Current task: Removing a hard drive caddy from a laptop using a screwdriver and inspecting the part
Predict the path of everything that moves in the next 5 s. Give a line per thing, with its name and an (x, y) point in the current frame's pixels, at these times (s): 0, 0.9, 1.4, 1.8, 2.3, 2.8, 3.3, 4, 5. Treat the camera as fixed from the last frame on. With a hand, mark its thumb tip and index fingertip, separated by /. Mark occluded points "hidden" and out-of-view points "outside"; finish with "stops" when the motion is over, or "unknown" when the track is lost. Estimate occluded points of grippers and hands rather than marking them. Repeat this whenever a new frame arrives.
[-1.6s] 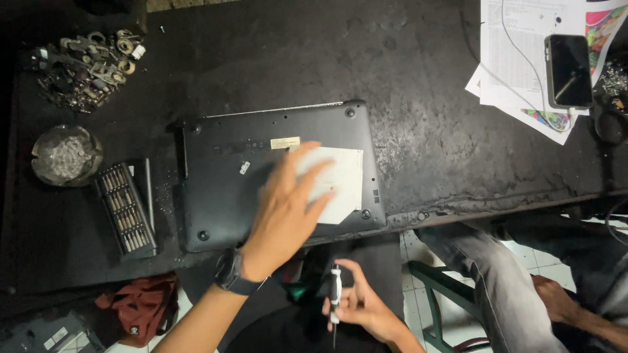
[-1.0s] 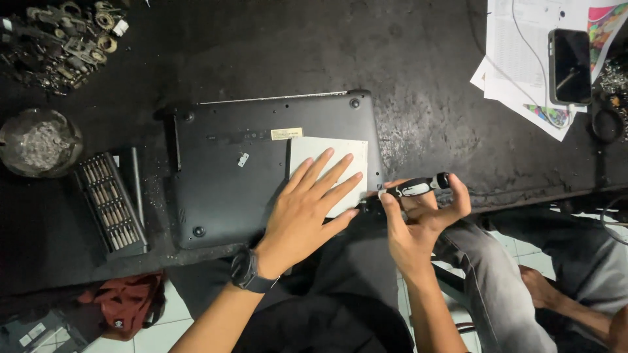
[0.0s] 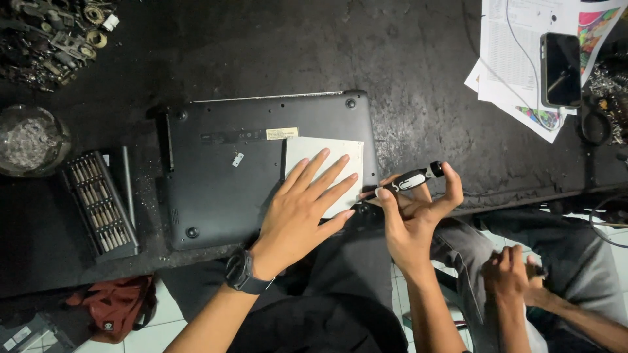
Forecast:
black and white screwdriver: (404, 181) (376, 197) (379, 192) (379, 194) (389, 192) (388, 189) (382, 195) (394, 191) (397, 189)
left hand: (352, 211)/(359, 175) (352, 214)/(360, 176) (351, 215)/(358, 178) (352, 216)/(357, 179) (356, 224)/(359, 177) stops
right hand: (384, 190)/(436, 168) (373, 208)/(388, 188) (365, 205)/(397, 182) (361, 204)/(404, 179) (366, 202)/(415, 182) (367, 201)/(413, 177) (361, 203)/(409, 177) (370, 205)/(426, 185) (373, 200)/(434, 173)

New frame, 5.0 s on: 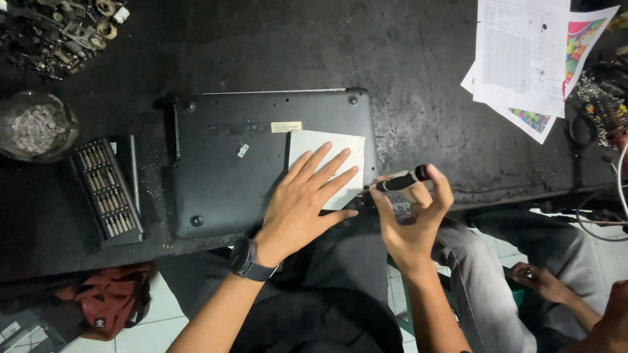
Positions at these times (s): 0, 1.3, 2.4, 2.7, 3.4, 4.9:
black and white screwdriver: (396, 181) (410, 157) (397, 127) (398, 126) (403, 106) (382, 117)
left hand: (357, 215)/(357, 170) (243, 131)/(243, 130) (238, 132)/(239, 125) (237, 130)/(235, 129) (235, 127)/(232, 127) (357, 196)/(357, 158)
right hand: (373, 192)/(431, 165) (383, 165)/(449, 142) (379, 134)/(434, 117) (381, 134)/(433, 115) (386, 124)/(437, 89) (366, 126)/(403, 89)

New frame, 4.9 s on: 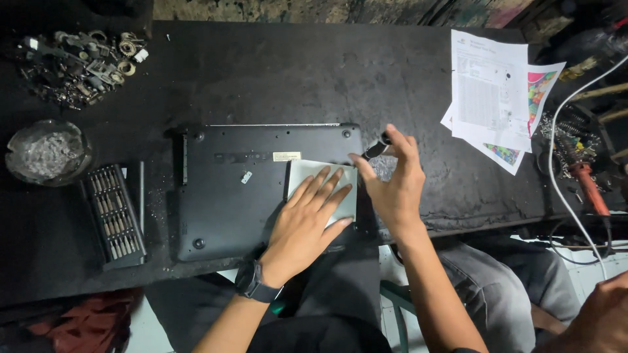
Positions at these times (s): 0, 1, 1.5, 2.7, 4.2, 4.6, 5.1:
black and white screwdriver: (374, 149) (377, 149) (377, 149) (379, 149) (394, 152) (388, 173) (387, 171)
left hand: (352, 220)/(352, 185) (352, 221)/(351, 188) (351, 221)/(351, 188) (351, 221)/(352, 188) (351, 221)/(348, 186) (343, 203)/(337, 191) (341, 200)/(335, 194)
right hand: (360, 157)/(392, 126) (362, 162)/(402, 128) (360, 162)/(395, 126) (359, 164)/(401, 125) (375, 159)/(427, 134) (368, 183)/(426, 151) (368, 180)/(424, 151)

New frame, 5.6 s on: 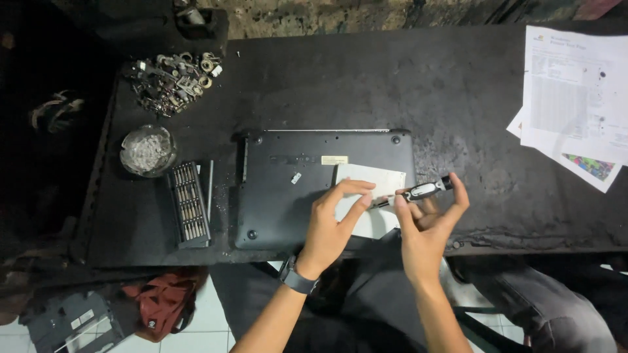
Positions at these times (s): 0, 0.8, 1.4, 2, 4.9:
black and white screwdriver: (418, 192) (415, 192) (410, 146) (368, 134) (359, 141)
left hand: (370, 197)/(370, 197) (291, 162)/(295, 155) (373, 222)/(366, 185) (371, 220)/(364, 186) (283, 331)/(286, 331)
right hand: (401, 200)/(457, 176) (397, 200)/(451, 177) (391, 150)/(447, 124) (356, 146)/(388, 109) (351, 154)/(366, 122)

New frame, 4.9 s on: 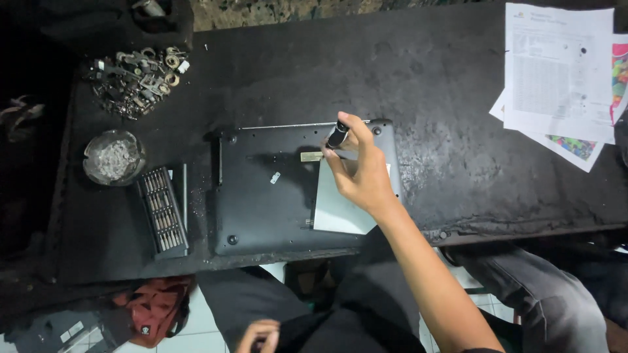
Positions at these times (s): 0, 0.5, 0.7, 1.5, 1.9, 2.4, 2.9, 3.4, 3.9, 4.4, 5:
black and white screwdriver: (336, 137) (338, 136) (337, 138) (338, 137) (342, 130) (341, 129) (338, 132) (337, 131) (338, 134) (342, 127) (370, 130)
left hand: (275, 332)/(278, 331) (268, 329)/(245, 321) (267, 329)/(245, 320) (268, 327)/(246, 319) (268, 326)/(247, 318) (269, 328)/(248, 320) (269, 329)/(248, 319) (269, 330)/(246, 319) (269, 328)/(246, 318) (268, 328)/(246, 318) (270, 321)/(270, 301)
right hand: (329, 151)/(341, 116) (327, 151)/(349, 116) (324, 152)/(345, 119) (328, 150)/(345, 117) (330, 146)/(353, 104) (332, 146)/(354, 104) (324, 147)/(349, 106) (320, 151)/(350, 107) (318, 153)/(352, 110) (326, 145)/(360, 100) (346, 147)/(396, 96)

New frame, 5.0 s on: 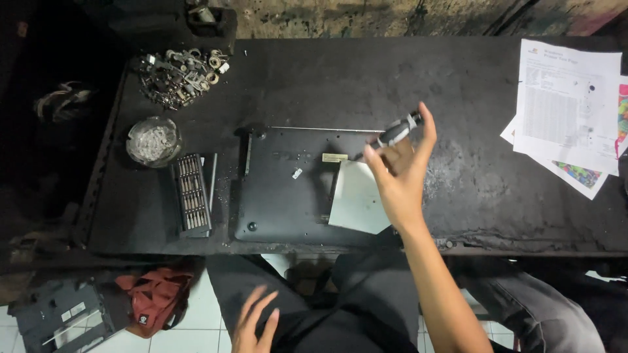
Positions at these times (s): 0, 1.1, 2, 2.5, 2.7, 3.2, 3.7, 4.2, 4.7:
silver drive caddy: (364, 197) (364, 197) (367, 198) (361, 201) (356, 208) (349, 299) (355, 315) (356, 311) (357, 342)
black and white screwdriver: (392, 134) (361, 306) (356, 295) (358, 292) (363, 292) (400, 308) (404, 300) (410, 298) (406, 305)
left hand: (276, 311)/(277, 294) (288, 160)/(289, 158) (369, 224)/(367, 157) (369, 225)/(370, 168) (365, 203)/(354, 180) (330, 287)/(339, 273) (343, 307)/(350, 295) (343, 313)/(351, 305) (347, 336)/(348, 338)
right hand: (369, 147)/(418, 106) (348, 320)/(369, 281) (348, 305)/(364, 269) (349, 304)/(365, 269) (356, 301)/(372, 266) (392, 316)/(398, 285) (385, 314)/(388, 324) (389, 314)/(389, 314) (382, 315)/(388, 318)

